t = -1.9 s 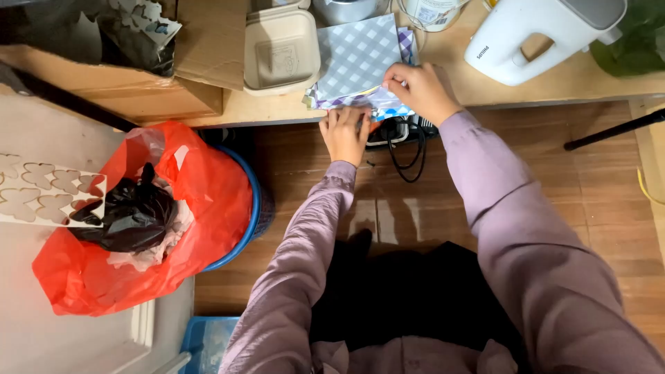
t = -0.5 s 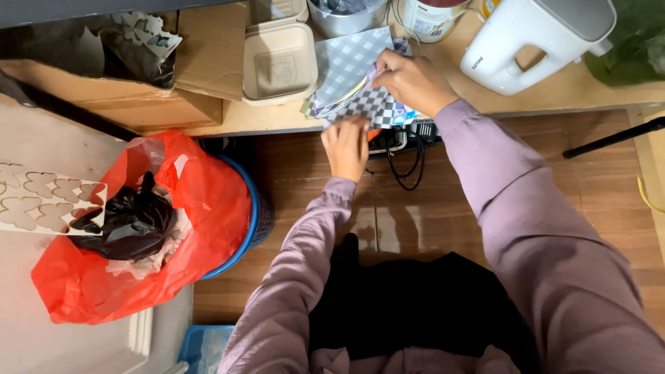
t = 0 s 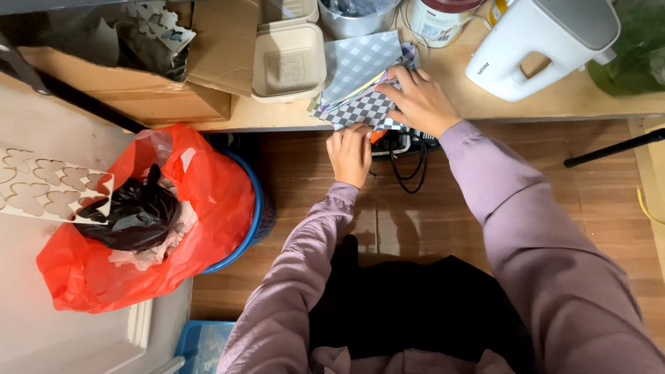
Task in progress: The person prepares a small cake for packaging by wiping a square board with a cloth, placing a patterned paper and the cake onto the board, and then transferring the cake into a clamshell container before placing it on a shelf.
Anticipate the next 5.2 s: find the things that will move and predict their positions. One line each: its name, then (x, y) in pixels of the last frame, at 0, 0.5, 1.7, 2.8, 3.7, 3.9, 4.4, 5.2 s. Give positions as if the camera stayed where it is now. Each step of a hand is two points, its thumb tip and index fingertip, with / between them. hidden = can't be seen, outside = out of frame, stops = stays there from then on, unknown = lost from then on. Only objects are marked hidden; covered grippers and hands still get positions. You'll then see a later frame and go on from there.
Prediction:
grey and white checkered paper: (364, 111) (357, 117) (174, 180) hidden hidden hidden hidden hidden
stack of patterned papers: (361, 68) (362, 60) (302, 75) hidden hidden hidden hidden hidden
left hand: (368, 136)/(367, 129) (365, 152)/(362, 147) (155, 132)/(176, 133) unknown
right hand: (391, 115)/(378, 89) (396, 106)/(382, 82) (289, 180)/(280, 165) unknown

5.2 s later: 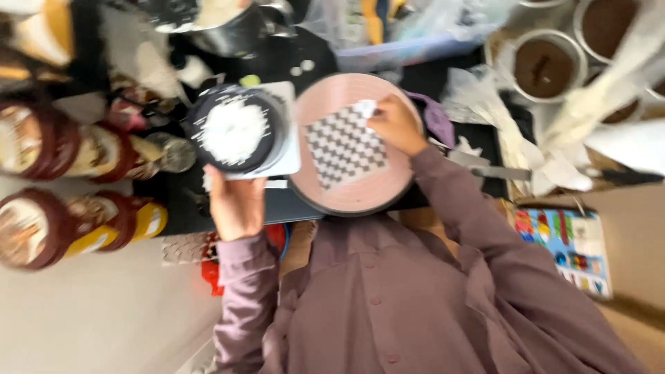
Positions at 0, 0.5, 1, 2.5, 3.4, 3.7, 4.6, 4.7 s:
grey and white checkered paper: (346, 144) (328, 127) stops
small black cake with white topping: (238, 130) (143, 216) outside outside hidden hidden outside outside
white square cake board: (265, 130) (199, 176) (141, 309) (127, 336) (258, 249) (253, 254) (212, 249) (215, 246)
serrated knife with black handle: (276, 184) (276, 184) (276, 184) (177, 151) (333, 99) (313, 99) (307, 210) (307, 220)
left hand: (207, 165)/(225, 137) (161, 225)/(164, 194) (125, 352)/(125, 317) outside/(126, 344) (206, 283)/(240, 240) (191, 293)/(239, 234) (169, 275)/(207, 226) (171, 273)/(210, 226)
right hand: (368, 123)/(371, 114) (320, 223)/(322, 213) (311, 179)/(312, 163) (201, 207)/(206, 198) (311, 195)/(316, 187) (302, 191)/(305, 182) (353, 273)/(354, 252) (354, 277)/(355, 256)

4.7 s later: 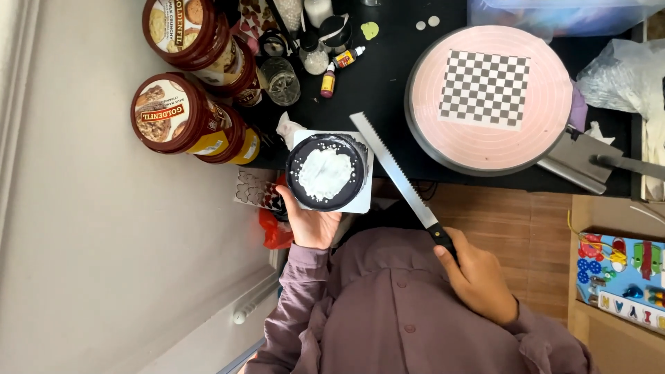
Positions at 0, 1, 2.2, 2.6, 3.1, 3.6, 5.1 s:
small black cake with white topping: (326, 171) (376, 159) (509, 102) (513, 103) (498, 99) (491, 106) (498, 103)
white square cake board: (332, 171) (376, 158) (474, 97) (480, 101) (480, 110) (476, 123) (443, 115)
serrated knife with black handle: (402, 184) (423, 203) (503, 175) (515, 174) (507, 164) stops
left hand: (276, 187)/(317, 159) (319, 165)/(361, 147) (436, 99)/(480, 89) (447, 80)/(489, 87) (440, 82)/(480, 88) (433, 92)/(472, 101) (400, 110)/(428, 104)
right hand: (439, 247)/(441, 231) (446, 241)/(446, 234) (524, 196)/(520, 196) (543, 194)/(542, 191) (533, 177)/(528, 173) (529, 156)/(527, 164) (523, 160)/(537, 159)

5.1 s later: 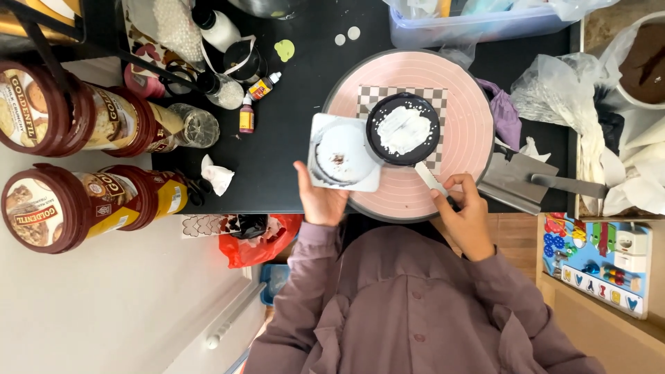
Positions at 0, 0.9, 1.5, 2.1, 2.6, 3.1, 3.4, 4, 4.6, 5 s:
white square cake board: (345, 153) (275, 167) (285, 163) (299, 156) (317, 152) (319, 149) (318, 150) (318, 151) (265, 171) (313, 180)
serrated knife with black handle: (429, 179) (431, 173) (431, 171) (431, 170) (433, 167) (431, 166) (432, 166) (433, 167) (430, 174) (431, 178)
left hand: (293, 161)/(328, 139) (231, 194)/(255, 164) (245, 189)/(266, 160) (268, 182)/(285, 154) (290, 178)/(308, 149) (291, 175)/(307, 145) (290, 175)/(308, 146) (288, 175)/(308, 147) (234, 198)/(247, 171) (286, 193)/(298, 178)
right hand: (434, 193)/(449, 188) (437, 188)/(451, 184) (436, 187)/(450, 182) (437, 185)/(449, 179) (438, 182)/(448, 174) (438, 183)/(441, 167) (439, 185)/(440, 167) (440, 186)/(442, 167) (433, 193)/(437, 172) (435, 199)/(440, 176)

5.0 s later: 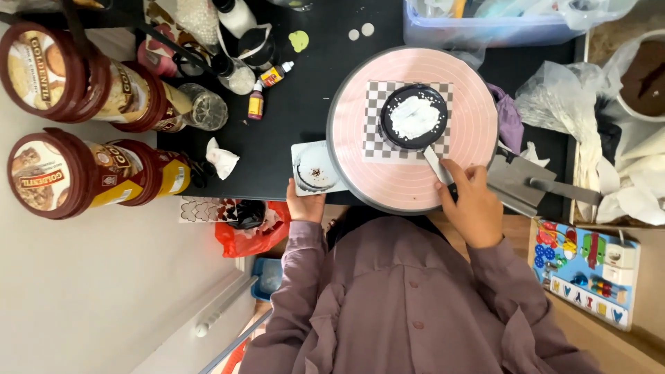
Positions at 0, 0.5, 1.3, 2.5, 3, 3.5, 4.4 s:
grey and white checkered paper: (407, 122) (407, 122) (407, 122) (399, 142) (387, 164) stops
small black cake with white topping: (414, 116) (414, 116) (414, 116) (404, 140) (390, 166) (387, 179) (387, 176)
serrated knife with black handle: (435, 164) (441, 167) (441, 161) (432, 187) (419, 210) (412, 222) (406, 218)
left hand: (290, 178)/(303, 165) (292, 184)/(304, 173) (372, 151)/(363, 132) (361, 169)/(357, 171) (350, 188)/(344, 189) (345, 198)/(341, 198) (347, 188)/(345, 189)
right hand: (438, 185)/(445, 163) (443, 188)/(452, 163) (443, 182)/(450, 160) (437, 206)/(451, 199) (424, 229)/(437, 223) (416, 243)/(430, 236) (408, 230)/(421, 207)

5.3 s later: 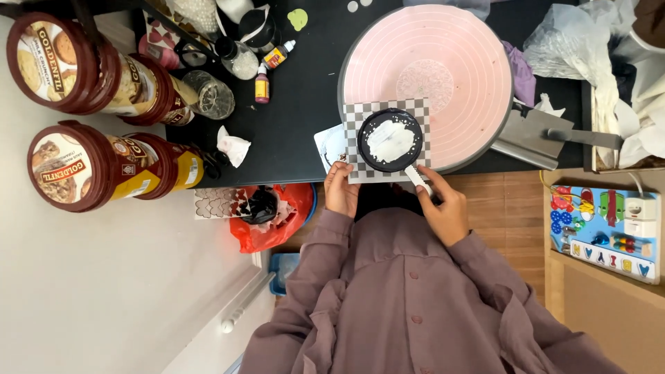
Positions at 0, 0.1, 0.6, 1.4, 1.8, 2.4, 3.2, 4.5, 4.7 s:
grey and white checkered paper: (388, 140) (387, 141) (388, 142) (376, 148) (359, 158) (343, 154) (369, 107) (416, 93) (416, 92)
small black cake with white topping: (390, 140) (389, 140) (391, 139) (379, 146) (359, 159) (343, 151) (360, 103) (419, 85) (423, 82)
serrated knife with black handle: (417, 179) (415, 178) (416, 177) (406, 183) (395, 188) (386, 181) (436, 154) outside outside
left hand: (348, 167)/(344, 169) (347, 166)/(343, 169) (347, 166)/(343, 167) (338, 154)/(352, 144) (339, 154)/(353, 139) (335, 164)/(350, 142) (386, 115)/(384, 90) (434, 104)/(422, 74) (368, 83)/(405, 65)
right hand: (419, 187)/(422, 165) (419, 187)/(421, 165) (419, 185)/(421, 166) (411, 190)/(412, 170) (399, 195)/(399, 177) (393, 190)/(393, 177) (471, 179)/(471, 165) (458, 50)/(471, 11) (458, 53)/(471, 16)

